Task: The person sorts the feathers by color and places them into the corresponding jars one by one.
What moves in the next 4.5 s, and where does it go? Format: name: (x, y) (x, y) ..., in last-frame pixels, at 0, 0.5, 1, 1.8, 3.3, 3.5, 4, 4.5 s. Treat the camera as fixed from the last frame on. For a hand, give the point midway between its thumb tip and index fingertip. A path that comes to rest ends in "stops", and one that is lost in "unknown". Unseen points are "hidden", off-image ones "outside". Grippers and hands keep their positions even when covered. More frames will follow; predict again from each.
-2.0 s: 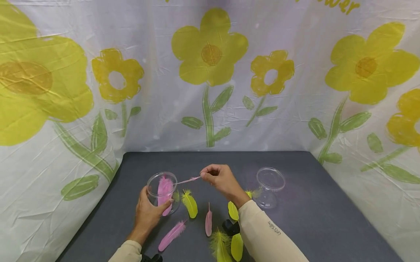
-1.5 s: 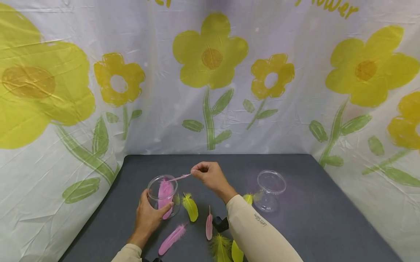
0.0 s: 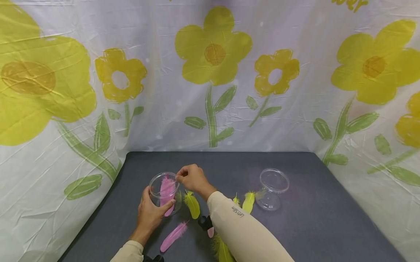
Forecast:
right hand: (173, 178) (170, 181) (169, 182) (178, 173) (213, 178) (213, 185) (212, 195) (209, 202)

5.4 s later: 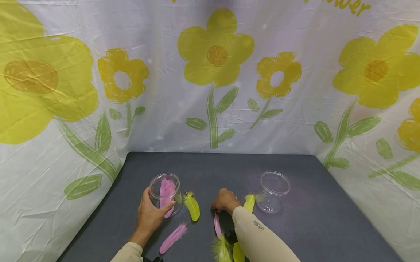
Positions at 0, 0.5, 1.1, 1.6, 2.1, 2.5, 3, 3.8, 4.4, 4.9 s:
small pale pink feather: (217, 225) (220, 219) (207, 196) (200, 179) (191, 170) (183, 173) (176, 178) (170, 187) (168, 190) (166, 192)
right hand: (211, 207) (212, 200) (215, 179) (210, 163) (203, 156) (195, 158) (187, 162) (178, 173) (173, 177) (167, 181)

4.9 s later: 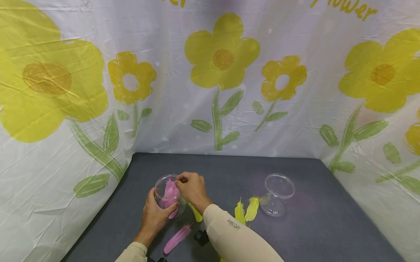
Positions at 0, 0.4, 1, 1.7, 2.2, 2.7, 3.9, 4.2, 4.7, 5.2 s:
fluffy pink feather: (177, 238) (177, 238) (177, 238) (177, 238) (177, 238) (177, 238) (177, 238) (177, 237) (175, 231) (179, 224)
right hand: (172, 181) (171, 183) (172, 182) (190, 177) (193, 182) (191, 195) (185, 221) (186, 225) (187, 226) (190, 219)

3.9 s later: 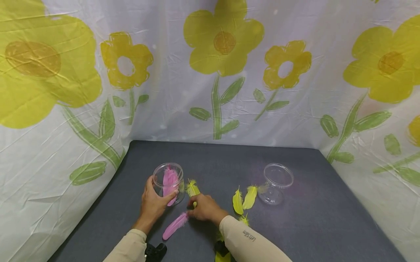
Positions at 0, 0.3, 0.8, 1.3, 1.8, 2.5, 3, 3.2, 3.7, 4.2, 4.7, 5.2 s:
fluffy pink feather: (176, 225) (175, 226) (174, 219) (178, 213) (186, 198) (193, 168) (189, 161) (187, 161) (180, 166) (174, 174) (171, 179) (170, 181)
right hand: (184, 210) (184, 213) (186, 215) (188, 208) (194, 191) (203, 163) (197, 155) (194, 154) (186, 158) (180, 165) (175, 171) (170, 173)

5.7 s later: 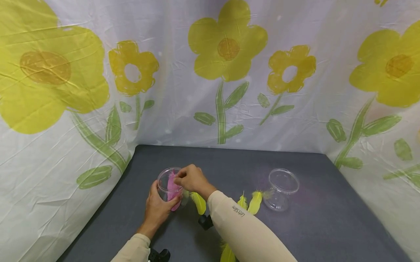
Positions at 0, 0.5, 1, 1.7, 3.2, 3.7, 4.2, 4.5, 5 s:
right hand: (171, 180) (171, 180) (182, 177) (215, 183) (304, 176) (291, 182) (285, 184) (282, 184) (282, 185)

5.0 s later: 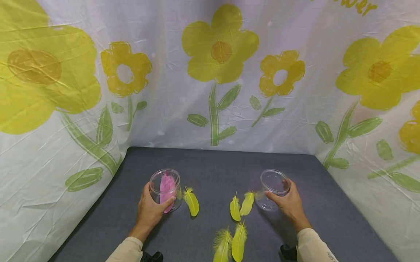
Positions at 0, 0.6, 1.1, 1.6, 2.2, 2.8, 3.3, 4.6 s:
left hand: (159, 189) (158, 189) (153, 182) (188, 185) (217, 208) (228, 221) (230, 227) (220, 236)

